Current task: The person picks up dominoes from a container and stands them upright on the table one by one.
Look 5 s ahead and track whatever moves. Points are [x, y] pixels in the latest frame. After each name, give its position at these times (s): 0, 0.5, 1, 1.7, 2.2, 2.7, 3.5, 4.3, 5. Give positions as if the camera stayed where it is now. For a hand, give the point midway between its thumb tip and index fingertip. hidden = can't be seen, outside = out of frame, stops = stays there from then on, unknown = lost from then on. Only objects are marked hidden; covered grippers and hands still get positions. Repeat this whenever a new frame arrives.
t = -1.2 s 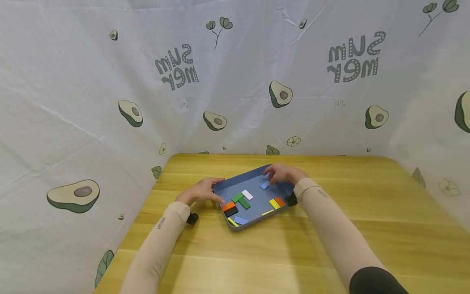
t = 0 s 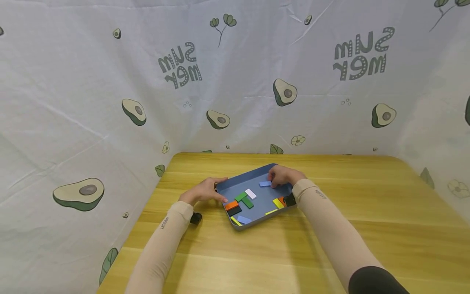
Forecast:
blue plastic tray: [259, 196] [259, 196] [257, 196] [249, 193] [247, 193] stops
light blue domino: [265, 184] [266, 182] [267, 170] [285, 170] [292, 179] [293, 190] [289, 201] stops
left hand: [236, 190] [236, 191] [235, 191] [226, 192] unknown
right hand: [280, 186] [280, 181] [281, 171] [300, 171] [302, 178] [302, 188] [299, 201] [299, 202] [298, 190]

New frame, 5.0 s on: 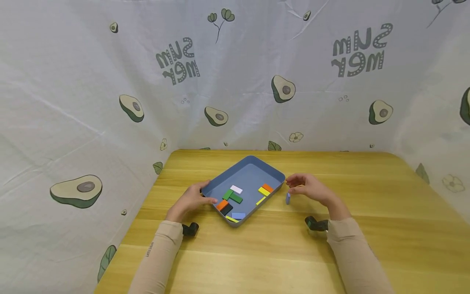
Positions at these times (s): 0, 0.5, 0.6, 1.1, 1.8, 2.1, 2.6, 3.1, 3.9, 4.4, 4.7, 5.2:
orange domino: [268, 189] [268, 189] [268, 189] [268, 189] [268, 190] [267, 191] [269, 191] [266, 185] [280, 175] [298, 185] [297, 192] [294, 198]
right hand: [296, 187] [277, 176] [275, 177] [273, 185] [273, 188] [272, 189] [273, 190] [270, 180] [289, 174] [306, 183] [305, 191] [303, 199]

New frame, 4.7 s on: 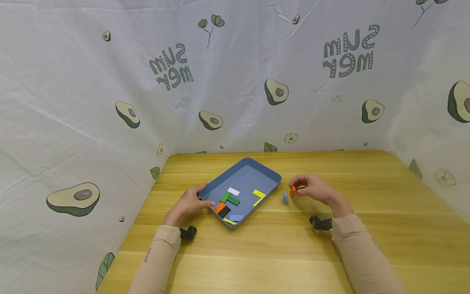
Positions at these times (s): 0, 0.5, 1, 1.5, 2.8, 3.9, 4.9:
orange domino: [292, 192] [290, 199] [290, 199] [294, 204] stops
yellow domino: [258, 194] [258, 194] [258, 194] [258, 194] [258, 194] [262, 197] [265, 177]
right hand: [302, 191] [300, 199] [300, 199] [295, 185] [263, 188] [265, 194] [271, 173]

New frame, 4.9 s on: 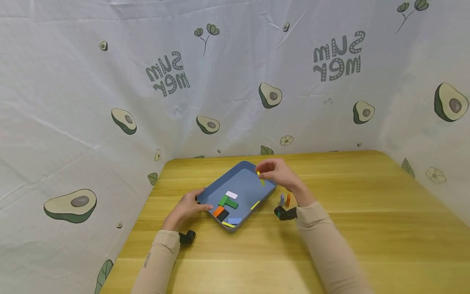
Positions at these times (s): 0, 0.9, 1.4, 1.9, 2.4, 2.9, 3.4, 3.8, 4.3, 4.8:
yellow domino: [261, 178] [297, 190] [295, 198] [294, 199] [296, 203] [298, 203] [298, 202] [310, 196] [316, 197] [318, 195]
right hand: [266, 174] [305, 188] [304, 196] [303, 195] [302, 192] [304, 203] [306, 205] [319, 193] [325, 195] [327, 193]

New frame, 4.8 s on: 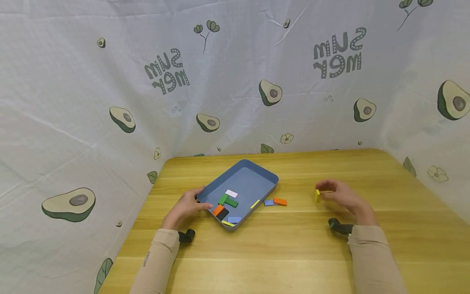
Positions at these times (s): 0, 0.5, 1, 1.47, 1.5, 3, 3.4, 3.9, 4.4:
orange domino: [280, 201] [280, 201] [278, 202] [280, 192] [281, 190] [323, 194] stops
right hand: [327, 191] [289, 197] [283, 204] [288, 196] [289, 194] [332, 195] [334, 186] [290, 192] [285, 203]

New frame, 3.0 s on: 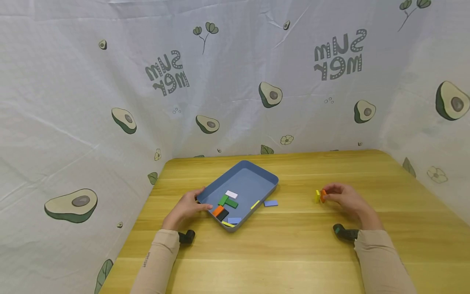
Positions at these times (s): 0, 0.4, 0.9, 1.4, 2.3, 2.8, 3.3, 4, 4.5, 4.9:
light blue domino: [271, 203] [271, 203] [271, 203] [271, 204] [273, 203] [289, 194] [322, 180] [331, 194] stops
right hand: [332, 196] [334, 188] [290, 193] [285, 204] [287, 205] [301, 194] [334, 177] [342, 191] [339, 192] [338, 178]

